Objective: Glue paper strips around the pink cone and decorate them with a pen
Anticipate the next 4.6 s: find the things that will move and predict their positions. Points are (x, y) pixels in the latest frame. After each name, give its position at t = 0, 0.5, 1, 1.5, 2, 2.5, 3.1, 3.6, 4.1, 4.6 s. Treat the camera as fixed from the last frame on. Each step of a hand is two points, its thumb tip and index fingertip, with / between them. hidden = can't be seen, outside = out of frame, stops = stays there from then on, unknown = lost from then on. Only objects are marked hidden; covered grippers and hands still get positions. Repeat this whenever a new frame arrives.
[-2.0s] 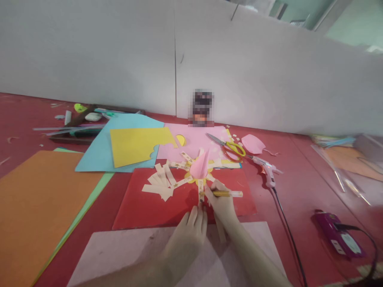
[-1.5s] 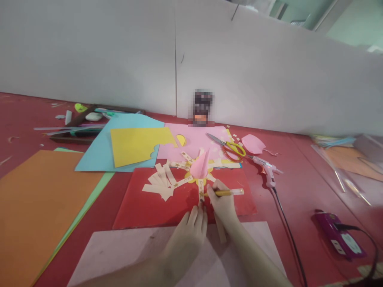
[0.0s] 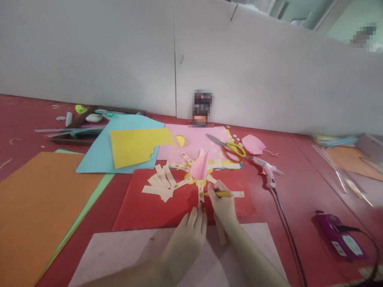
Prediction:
yellow pen: (225, 195) (224, 194) (225, 191) (246, 187) (260, 185) (266, 186) (264, 185) (255, 184) (238, 192) (230, 187)
pink paper cone with yellow base and strips: (199, 169) (199, 169) (199, 169) (203, 168) (206, 170) (212, 161) (207, 170) (204, 170) (199, 169) (199, 169)
left hand: (160, 231)/(166, 216) (160, 232)/(166, 218) (160, 231)/(167, 217) (165, 187)/(163, 189) (172, 151)/(168, 155) (173, 137)/(175, 135) (168, 151)/(170, 149) (164, 201)/(166, 200) (165, 210)/(167, 195) (164, 211)/(166, 196)
right hand: (172, 188)/(178, 199) (172, 190)/(179, 200) (173, 187)/(180, 198) (190, 179)/(195, 191) (204, 173)/(209, 185) (209, 173)/(213, 185) (207, 174)/(211, 185) (200, 174)/(204, 186) (190, 180)/(187, 192) (180, 179)/(178, 190)

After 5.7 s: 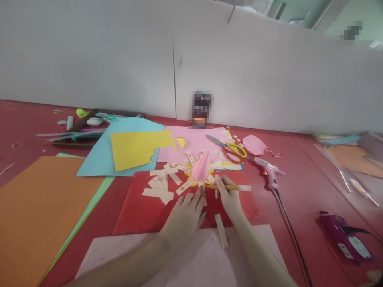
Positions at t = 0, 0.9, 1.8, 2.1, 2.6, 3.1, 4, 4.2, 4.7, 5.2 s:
yellow pen: (229, 187) (223, 190) (229, 189) (227, 190) (227, 190) (234, 188) (234, 182) stops
left hand: (165, 213)/(168, 198) (161, 218)/(166, 205) (157, 223)/(166, 207) (161, 228)/(169, 213) (160, 227)/(169, 212) (162, 228)/(168, 212) (162, 227)/(171, 211) (162, 227)/(170, 211) (162, 227)/(171, 211) (166, 222)/(171, 206)
right hand: (180, 180)/(178, 190) (171, 187)/(176, 191) (178, 182)/(181, 191) (173, 186)/(180, 194) (174, 186)/(179, 195) (183, 180)/(185, 190) (182, 179)/(183, 183) stops

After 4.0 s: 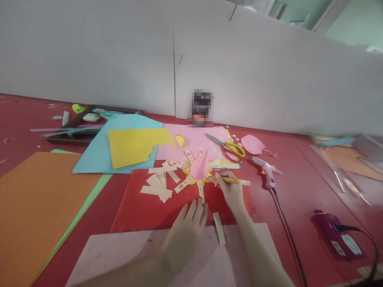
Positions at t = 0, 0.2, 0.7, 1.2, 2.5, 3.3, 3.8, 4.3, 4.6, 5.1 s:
yellow pen: (232, 181) (231, 180) (231, 181) (231, 181) (234, 181) (233, 181) (234, 180) (236, 184) (233, 186) (237, 187)
left hand: (160, 225)/(169, 209) (160, 225)/(168, 209) (160, 225)/(168, 209) (164, 221)/(169, 205) (162, 207)/(161, 189) (162, 207)/(162, 189) (161, 207)/(162, 189) (159, 210)/(168, 194) (166, 211)/(167, 200) (164, 209)/(165, 202)
right hand: (180, 178)/(181, 182) (179, 177)/(181, 182) (179, 178)/(181, 183) (180, 178)/(182, 184) (183, 177)/(186, 184) (182, 177)/(184, 184) (183, 176)/(186, 183) (189, 175)/(185, 175) (187, 178)/(183, 176) (183, 180)/(178, 183)

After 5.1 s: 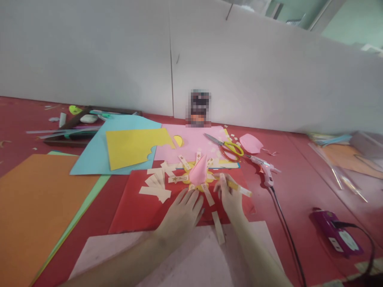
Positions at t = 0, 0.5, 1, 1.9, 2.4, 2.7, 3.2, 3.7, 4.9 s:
yellow pen: (235, 186) (226, 182) (225, 187) (249, 189) (252, 189) (240, 185) (235, 185) (234, 187) (243, 183)
pink paper cone with yellow base and strips: (199, 172) (199, 172) (203, 173) (205, 175) stops
left hand: (163, 209)/(164, 202) (163, 210)/(166, 201) (165, 209)/(166, 196) (163, 210)/(167, 199) (157, 213)/(168, 200) (154, 214)/(167, 202) (153, 216)/(167, 203) stops
right hand: (182, 180)/(177, 182) (184, 177)/(180, 172) (180, 183)/(180, 179) (204, 176)/(192, 176) (200, 176)/(199, 187) (188, 177)/(191, 191) (181, 181)/(185, 191) (180, 182)/(187, 193) (188, 178)/(194, 189)

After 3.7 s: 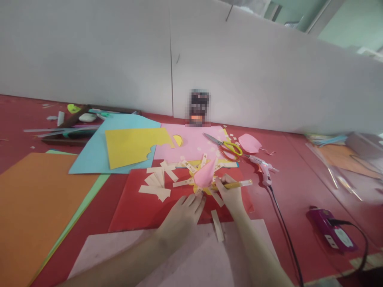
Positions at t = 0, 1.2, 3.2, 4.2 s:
yellow pen: (232, 186) (241, 182) (227, 193) (223, 188)
pink paper cone with yellow base and strips: (205, 175) (205, 175) (200, 172) (205, 165)
left hand: (153, 215)/(166, 202) (152, 216)/(167, 202) (148, 181)/(147, 192) (146, 183)/(143, 186)
right hand: (179, 181)/(186, 192) (187, 178)/(193, 188) (184, 180)/(185, 172) (176, 179)/(181, 179)

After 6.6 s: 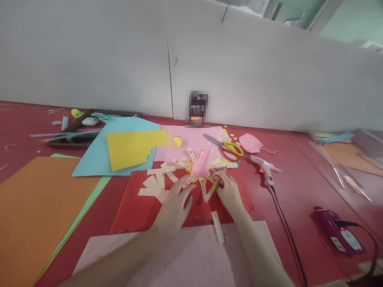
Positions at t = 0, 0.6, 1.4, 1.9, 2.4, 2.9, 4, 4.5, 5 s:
yellow pen: (214, 187) (213, 188) (229, 184) (227, 188) (223, 191) (225, 188) (222, 191) stops
left hand: (151, 198)/(159, 189) (142, 192)/(156, 190) (154, 205)/(165, 197) (165, 219)/(166, 205) (162, 222)/(166, 211) (165, 221)/(166, 207) (159, 222)/(167, 213) stops
right hand: (179, 185)/(174, 182) (177, 185)/(173, 183) (185, 178)/(184, 180) (176, 183)/(171, 194) (168, 187)/(174, 197) (172, 185)/(177, 195) (169, 188)/(176, 199) (168, 188)/(174, 197) (171, 189)/(177, 198)

